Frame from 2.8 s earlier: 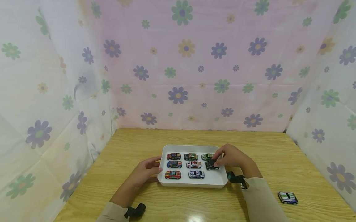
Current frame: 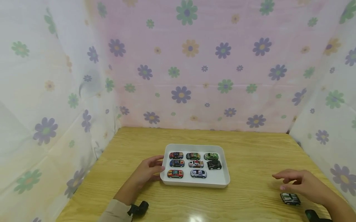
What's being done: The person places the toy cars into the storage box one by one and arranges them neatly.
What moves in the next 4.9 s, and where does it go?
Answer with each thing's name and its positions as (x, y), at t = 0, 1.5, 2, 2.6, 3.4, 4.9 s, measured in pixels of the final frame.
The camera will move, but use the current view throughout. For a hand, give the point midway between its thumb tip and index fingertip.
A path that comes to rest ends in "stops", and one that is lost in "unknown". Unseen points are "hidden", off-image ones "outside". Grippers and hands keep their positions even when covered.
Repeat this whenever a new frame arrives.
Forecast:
white and green toy car: (290, 199) (287, 195) (276, 187) (257, 173) (231, 163) (217, 172)
right hand: (274, 180) (283, 191) (273, 184) (254, 171) (227, 162) (211, 172)

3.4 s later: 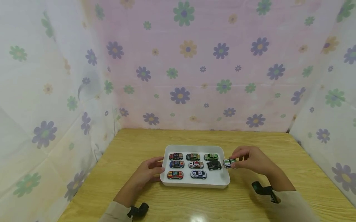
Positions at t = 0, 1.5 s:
white and green toy car: (230, 163) (217, 173)
right hand: (227, 162) (211, 172)

